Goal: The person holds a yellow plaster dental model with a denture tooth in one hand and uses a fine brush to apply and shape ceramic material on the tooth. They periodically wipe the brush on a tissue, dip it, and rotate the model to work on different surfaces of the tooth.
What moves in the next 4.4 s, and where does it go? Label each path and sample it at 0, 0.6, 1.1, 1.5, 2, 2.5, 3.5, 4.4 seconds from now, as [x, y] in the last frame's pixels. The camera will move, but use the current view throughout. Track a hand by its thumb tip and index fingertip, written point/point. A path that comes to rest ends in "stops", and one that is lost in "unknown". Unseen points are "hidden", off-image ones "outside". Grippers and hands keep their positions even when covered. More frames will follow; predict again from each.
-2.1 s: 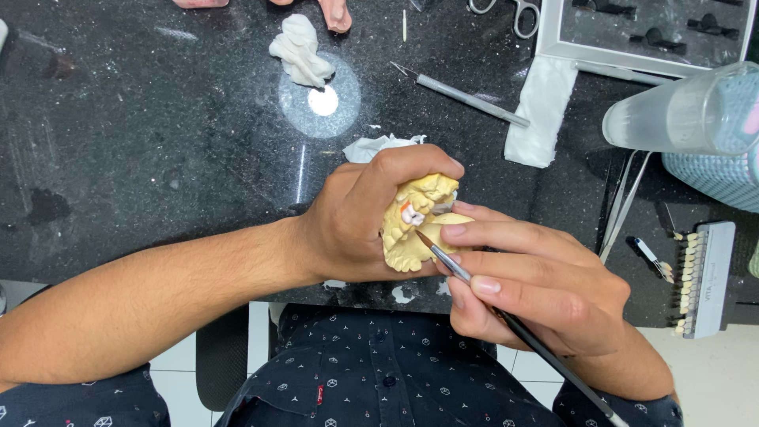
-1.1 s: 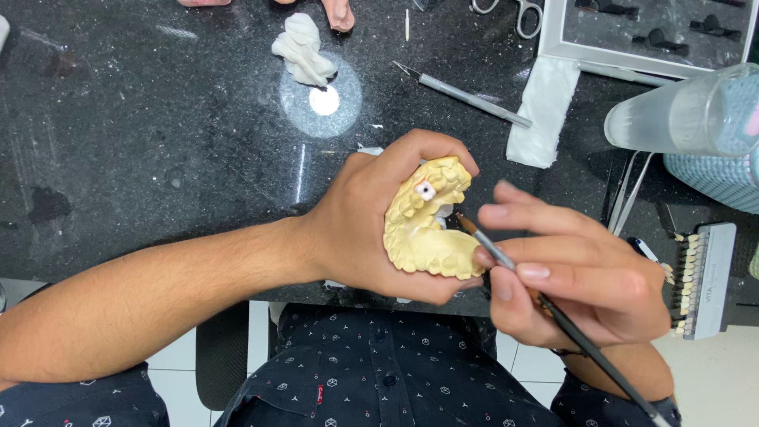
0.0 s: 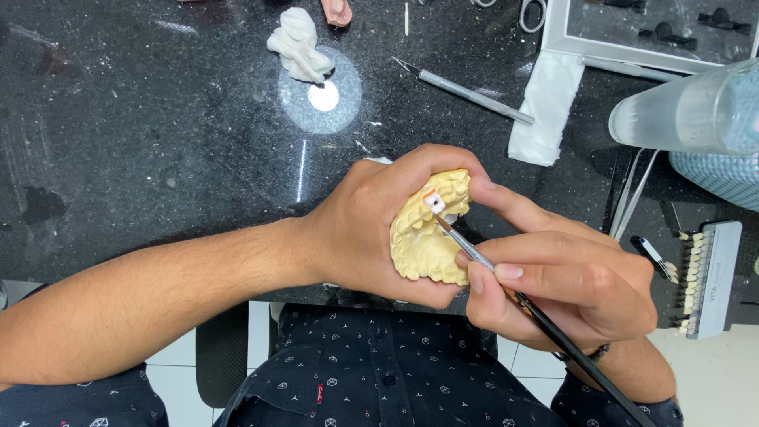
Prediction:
yellow plaster dental model: [429, 228] [426, 228] [413, 229] [401, 218] [356, 143] [318, 70] [404, 171] [410, 201]
fine black-handled brush: [546, 325] [540, 324] outside outside outside [632, 220] [577, 307] [549, 318]
large crumpled white tissue: [379, 161] [377, 162] [438, 229] [432, 225] [422, 208] [395, 153] [424, 161] [435, 199]
left hand: [457, 281]/[470, 178] [458, 281]/[469, 177] [436, 304]/[471, 205] [420, 298]/[469, 197] [395, 220]/[437, 99] [378, 137]/[389, 8] [449, 231]/[428, 118] [440, 265]/[444, 161]
right hand: [470, 262]/[508, 251] [469, 260]/[507, 254] [722, 202]/[725, 198] outside outside [576, 175]/[585, 168] [472, 244]/[507, 228] [461, 268]/[483, 243]

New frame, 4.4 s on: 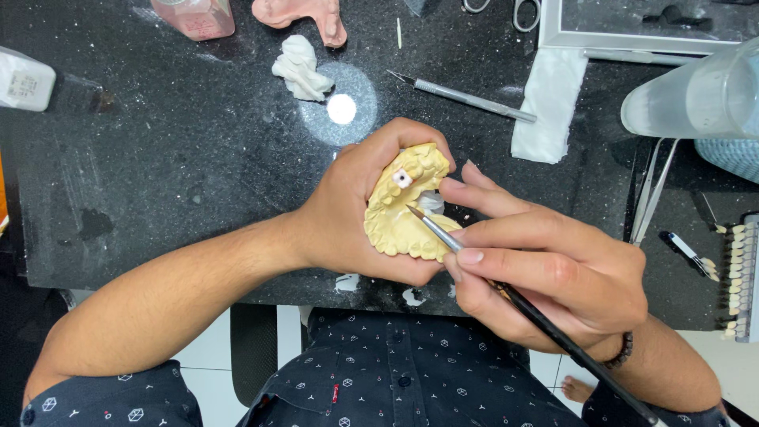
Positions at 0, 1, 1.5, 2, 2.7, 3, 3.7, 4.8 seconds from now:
fine black-handled brush: [536, 318] [496, 318] [502, 317] [512, 322] stops
left hand: [439, 267]/[436, 165] [439, 273]/[417, 168] [439, 275]/[419, 168] [438, 277]/[425, 172] stops
right hand: [451, 269]/[466, 244] [425, 273]/[440, 249] [428, 275]/[450, 251] [433, 272]/[455, 248] stops

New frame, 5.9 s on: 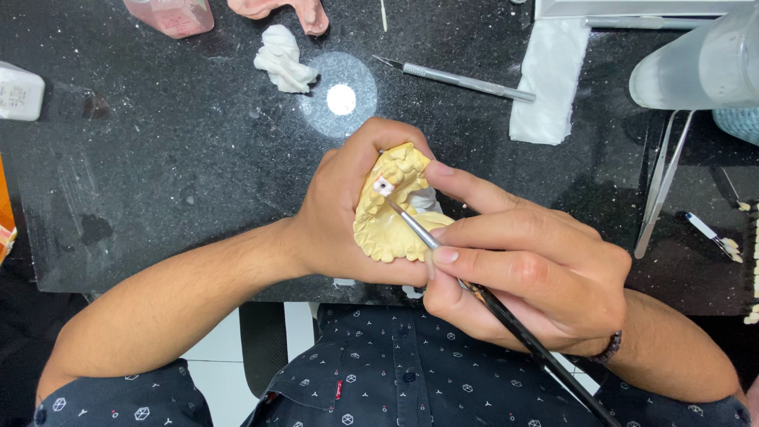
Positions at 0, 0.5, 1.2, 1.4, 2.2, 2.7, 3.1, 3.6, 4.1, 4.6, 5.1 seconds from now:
yellow plaster dental model: [394, 205] [394, 205] [395, 205] [394, 205] [396, 207] [396, 209] [396, 206] [396, 206] [288, 129] [99, 258] [135, 253]
fine black-handled brush: [504, 314] [504, 314] [507, 315] [506, 315] [505, 314] [509, 311] [501, 312] [524, 317] outside outside [660, 207]
large crumpled white tissue: [422, 202] [422, 202] [423, 202] [423, 201] [427, 202] [428, 203] [426, 201] [422, 201] [341, 104] [193, 217] [212, 231]
left hand: [436, 271]/[416, 160] [437, 268]/[417, 162] [436, 269]/[416, 162] [437, 269]/[417, 162] [439, 270]/[419, 162] [438, 270]/[420, 166] [437, 266]/[418, 163] [437, 263]/[417, 161] [367, 166]/[280, 50] [207, 258]/[77, 178] [199, 257]/[124, 188]
right hand: [420, 264]/[443, 239] [422, 261]/[444, 239] [422, 260]/[445, 238] [421, 263]/[444, 238] [422, 258]/[448, 235] [428, 260]/[458, 231] [422, 259]/[446, 238] [447, 254]/[479, 230] unknown

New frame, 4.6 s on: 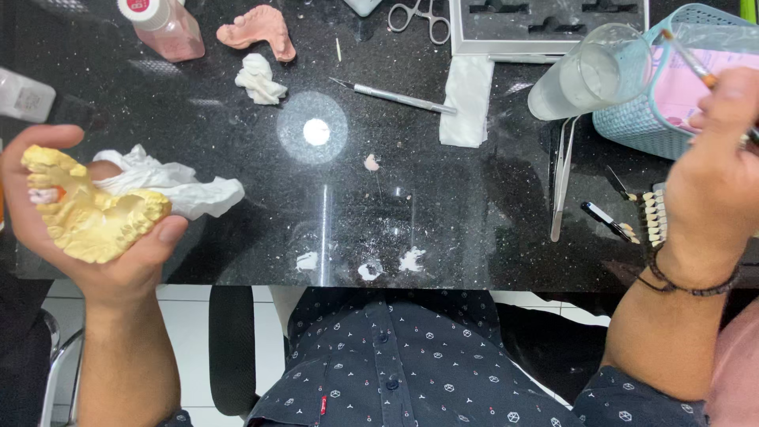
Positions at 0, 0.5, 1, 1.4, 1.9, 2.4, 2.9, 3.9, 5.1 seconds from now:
yellow plaster dental model: [90, 208] [117, 222] [123, 219] [175, 295] [373, 219] [400, 126] [381, 121] [376, 113] [373, 103]
fine black-handled brush: [723, 97] [543, 182] [540, 195] [617, 186] [616, 238] [604, 138] [488, 138] [470, 153] [482, 175]
large crumpled white tissue: [172, 184] [187, 210] [188, 208] [230, 269] [387, 212] hidden hidden hidden hidden
left hand: [180, 215]/[81, 146] [173, 227]/[113, 170] [184, 222]/[114, 169] [260, 311]/[170, 211] [419, 292]/[430, 161] [438, 195]/[450, 63] [413, 183]/[423, 86] [420, 179]/[407, 59] [411, 161]/[407, 66]
right hand: [707, 97]/[686, 96] [501, 146]/[502, 137] [504, 174]/[504, 164] [583, 203]/[578, 170] [501, 194]/[532, 174] [494, 94]/[524, 58] [416, 115]/[437, 80] [423, 157]/[449, 116] [413, 137]/[435, 122]

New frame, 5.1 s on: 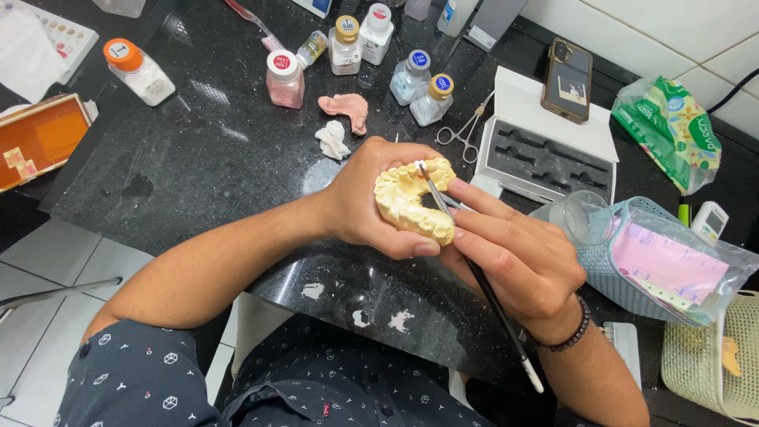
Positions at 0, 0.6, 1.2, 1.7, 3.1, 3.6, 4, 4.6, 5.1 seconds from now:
yellow plaster dental model: [413, 200] [414, 196] [412, 196] [413, 196] [366, 160] [368, 156] [375, 162] [385, 178] [416, 246]
fine black-handled brush: [479, 275] [475, 269] [474, 269] [471, 268] [672, 287] [603, 337] [522, 294] [582, 342] [509, 315]
left hand: [427, 249]/[443, 185] [430, 243]/[442, 184] [432, 245]/[440, 185] [432, 245]/[441, 186] [404, 192]/[386, 126] [409, 187]/[384, 119] [416, 193]/[390, 126] [415, 225]/[413, 161] [421, 289]/[449, 226]
right hand: [436, 233]/[458, 229] [433, 227]/[453, 220] [440, 231]/[456, 220] [431, 229]/[451, 220] [625, 233]/[618, 254] [580, 285]/[588, 290] [489, 267]/[494, 261] [531, 280]/[542, 281] [466, 262]/[476, 255]

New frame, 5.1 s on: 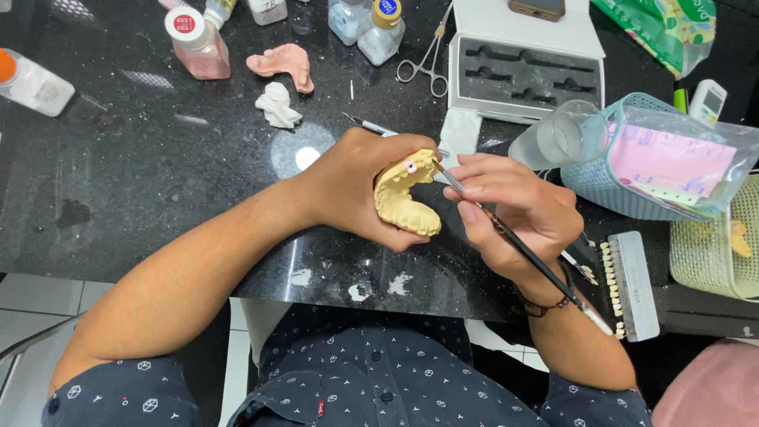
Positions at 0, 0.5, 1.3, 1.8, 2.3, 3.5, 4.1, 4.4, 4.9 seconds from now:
yellow plaster dental model: [403, 193] [405, 195] [403, 206] stops
fine black-handled brush: [519, 246] [531, 256] [528, 264] [506, 270] [506, 274] [503, 276] [513, 276] stops
large crumpled white tissue: hidden [397, 140] [383, 145] stops
left hand: [419, 239]/[436, 163] [412, 230]/[441, 160] [409, 237]/[441, 170] [411, 245]/[434, 180] [410, 244]/[431, 180] [410, 245]/[429, 183] [407, 240]/[431, 179] [399, 237]/[430, 173] [399, 237]/[430, 176]
right hand: [462, 198]/[472, 188] [464, 201]/[481, 205] [447, 207]/[463, 207] [437, 212]/[455, 205] [434, 211]/[455, 210] [431, 217]/[452, 210] [437, 212]/[457, 210] stops

